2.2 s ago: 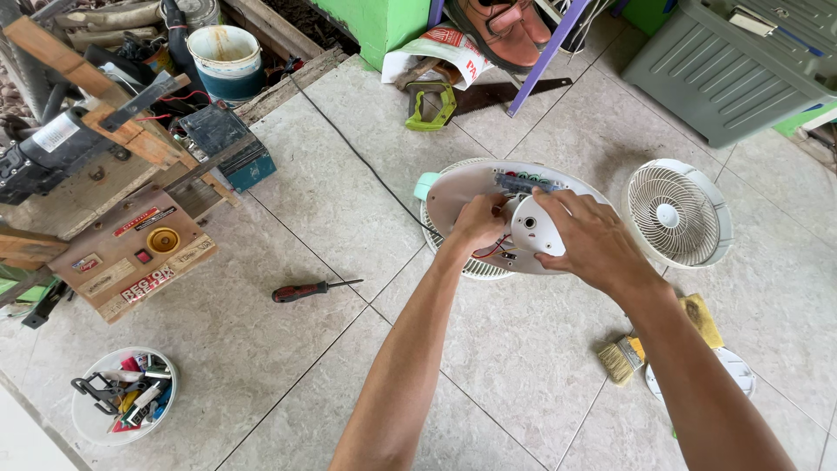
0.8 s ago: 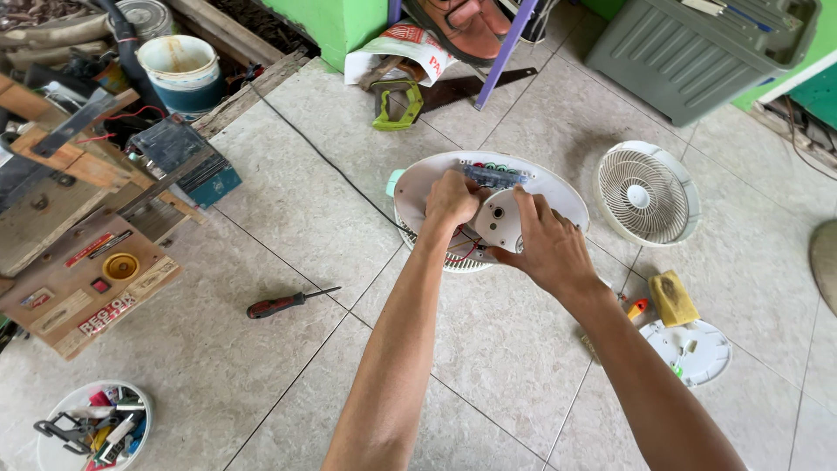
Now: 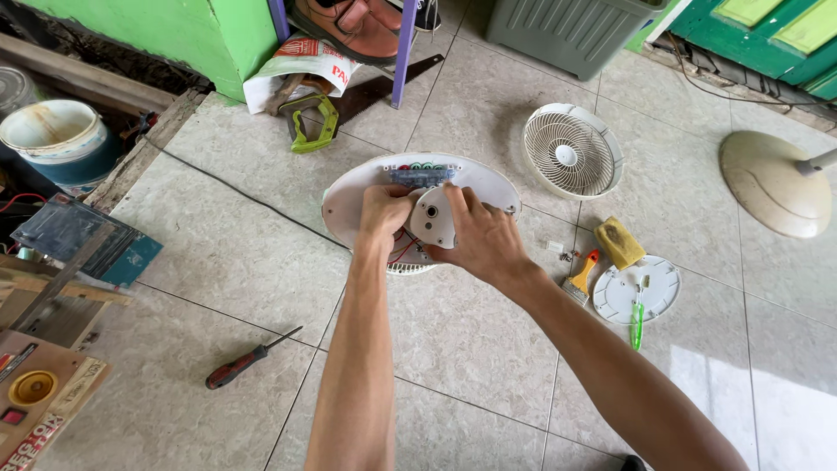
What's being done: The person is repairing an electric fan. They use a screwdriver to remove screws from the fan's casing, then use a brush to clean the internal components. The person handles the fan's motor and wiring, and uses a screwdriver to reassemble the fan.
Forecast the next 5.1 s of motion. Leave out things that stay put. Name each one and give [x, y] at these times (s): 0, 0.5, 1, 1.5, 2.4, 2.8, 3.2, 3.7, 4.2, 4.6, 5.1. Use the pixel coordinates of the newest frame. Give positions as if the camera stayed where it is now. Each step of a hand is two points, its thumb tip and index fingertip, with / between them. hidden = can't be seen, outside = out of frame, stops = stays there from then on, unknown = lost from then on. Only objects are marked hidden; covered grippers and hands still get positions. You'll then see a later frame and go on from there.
left hand: [420, 193]/[421, 194] [423, 190]/[416, 193] [419, 192]/[421, 195] [418, 195]/[420, 196] [415, 207]/[421, 205] [415, 211]/[415, 215] [405, 216]/[400, 218] [388, 201]/[377, 197] [460, 271]/[451, 198] [472, 269]/[458, 201] [456, 269]/[457, 205]
right hand: [421, 258]/[453, 184] [424, 258]/[453, 187] [421, 257]/[454, 190] [414, 260]/[455, 193] [461, 203]/[454, 167] [445, 198]/[434, 170] [444, 198]/[427, 168] [444, 191]/[428, 166] stops

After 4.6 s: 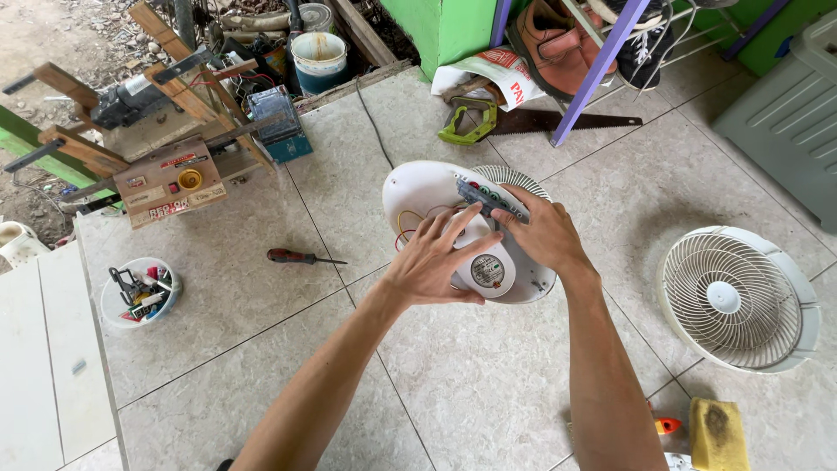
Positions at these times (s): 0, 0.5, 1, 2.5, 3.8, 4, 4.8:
white and mint electric fan: [471, 234] [472, 235] [473, 236] [481, 227] [510, 200] [500, 205] [495, 183]
left hand: [477, 309]/[500, 236] [466, 299]/[499, 240] [497, 290]/[499, 223] [426, 214]/[401, 210] [462, 155]/[465, 144] [462, 161]/[461, 149] [462, 152]/[470, 138]
right hand: [492, 214]/[500, 190] [493, 217]/[499, 196] [511, 205]/[511, 201] [493, 222]/[518, 197] [535, 184]/[579, 145] [513, 202]/[537, 152] [498, 205]/[519, 155]

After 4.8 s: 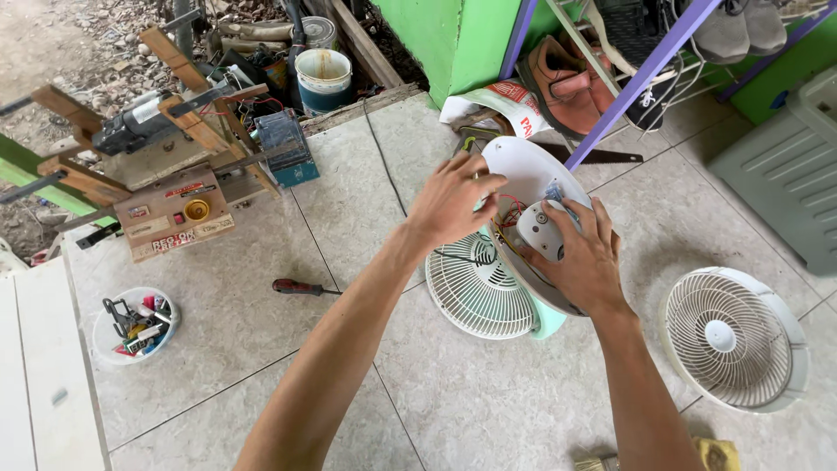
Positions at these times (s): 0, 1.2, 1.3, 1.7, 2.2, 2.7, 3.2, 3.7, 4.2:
white and mint electric fan: [521, 235] [527, 252] [525, 253] [522, 255] [523, 247] [526, 246] [525, 253] stops
left hand: [488, 203]/[497, 189] [492, 227]/[495, 208] [499, 237]/[497, 218] [503, 232]/[498, 223] [511, 222]/[503, 210] [513, 220]/[510, 200] [455, 222]/[457, 203] [514, 238]/[445, 208] [519, 244]/[448, 210]
right hand: [523, 257]/[544, 208] [552, 255]/[556, 216] [558, 256]/[558, 224] [551, 263]/[557, 244] [551, 260]/[564, 238] [551, 257]/[564, 235] [559, 243]/[578, 214] [553, 240]/[564, 221] [550, 239]/[566, 226]

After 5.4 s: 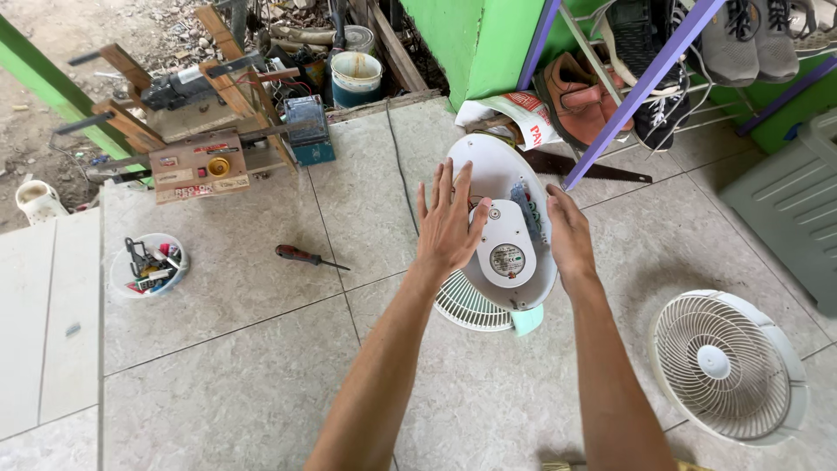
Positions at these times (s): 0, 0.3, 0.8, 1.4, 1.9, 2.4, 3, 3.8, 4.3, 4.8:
white and mint electric fan: [497, 229] [497, 224] [496, 236] [495, 235] [489, 236] [487, 230] [450, 233] stops
paintbrush with yellow and red handle: [562, 467] [562, 467] [562, 467] [562, 467] [562, 467] [562, 467] [562, 467] outside outside [637, 422]
left hand: [487, 201]/[466, 163] [471, 213]/[454, 174] [510, 222]/[513, 190] [506, 223]/[506, 186] [490, 251]/[491, 209] [504, 280]/[504, 236] [603, 468]/[642, 453] outside outside [583, 465]/[601, 385]
right hand: [552, 196]/[547, 184] [539, 221]/[558, 188] [532, 231]/[542, 219] [529, 225]/[542, 215] [532, 276]/[555, 260] [550, 324]/[575, 299] outside outside outside [631, 437]/[628, 415]

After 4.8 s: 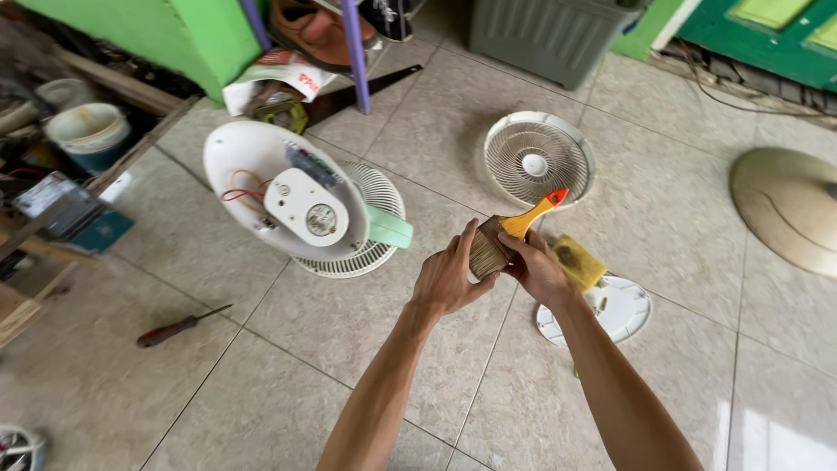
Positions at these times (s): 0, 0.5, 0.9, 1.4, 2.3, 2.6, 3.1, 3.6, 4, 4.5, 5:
white and mint electric fan: [301, 203] [319, 193] [329, 201] [344, 187] [342, 181] [340, 181] [333, 180] [334, 179] [335, 175] [338, 180] [337, 183]
paintbrush with yellow and red handle: [513, 229] [393, 157] [346, 176] [332, 151] [326, 140] [341, 143] [362, 117] [358, 139] [361, 115] [360, 95] [304, 142]
left hand: [493, 277]/[469, 217] [298, 228]/[281, 209] [295, 230]/[262, 224] [316, 214]/[261, 204] [323, 206]/[264, 206] [324, 200]/[260, 198] [318, 193]/[259, 194] [318, 189]/[263, 189] [323, 184]/[265, 187] [332, 190]/[255, 193] [336, 194]/[256, 190]
right hand: [506, 234]/[499, 225] [371, 170]/[367, 159] [318, 194]/[323, 177] [292, 177]/[306, 161] [303, 163]/[303, 145] [324, 166]/[323, 148] [348, 141]/[364, 131] [347, 160]/[347, 143] [344, 131]/[352, 119] [336, 111]/[350, 102] [288, 163]/[293, 149]

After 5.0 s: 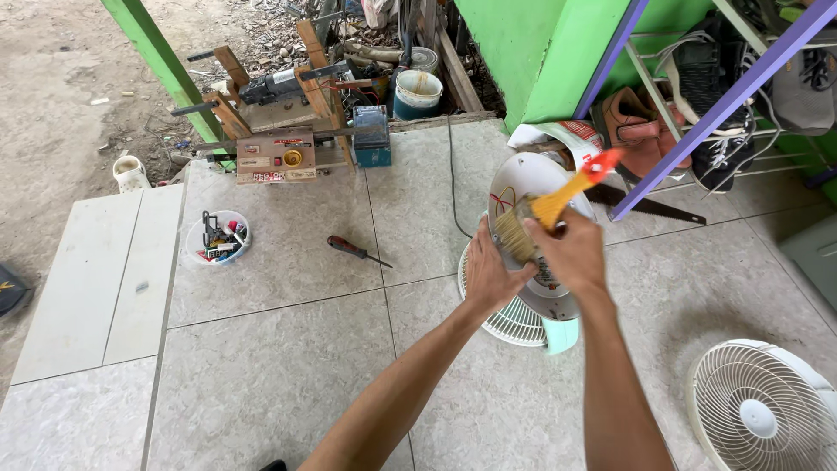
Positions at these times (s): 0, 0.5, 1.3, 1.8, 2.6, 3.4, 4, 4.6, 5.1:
white and mint electric fan: [531, 249] [535, 250] [536, 249] [535, 243] [525, 242] [511, 229] [517, 239] [547, 228] [567, 236]
paintbrush with yellow and red handle: [545, 211] [519, 226] [519, 211] [512, 206] [553, 260] [560, 277] [590, 259] [629, 252] [648, 249]
left hand: [534, 270]/[480, 216] [529, 273]/[480, 220] [528, 276]/[480, 219] [525, 274]/[476, 216] [499, 290]/[475, 213] [492, 280]/[472, 205] [512, 251]/[471, 219] [570, 250]/[554, 215] [592, 248]/[580, 213]
right hand: [526, 223]/[538, 215] [503, 228]/[517, 215] [500, 214]/[515, 215] [497, 212]/[515, 211] [532, 267]/[542, 260] [528, 284]/[547, 276] [587, 249]/[584, 246] [633, 243]/[624, 255] [650, 241]/[639, 248]

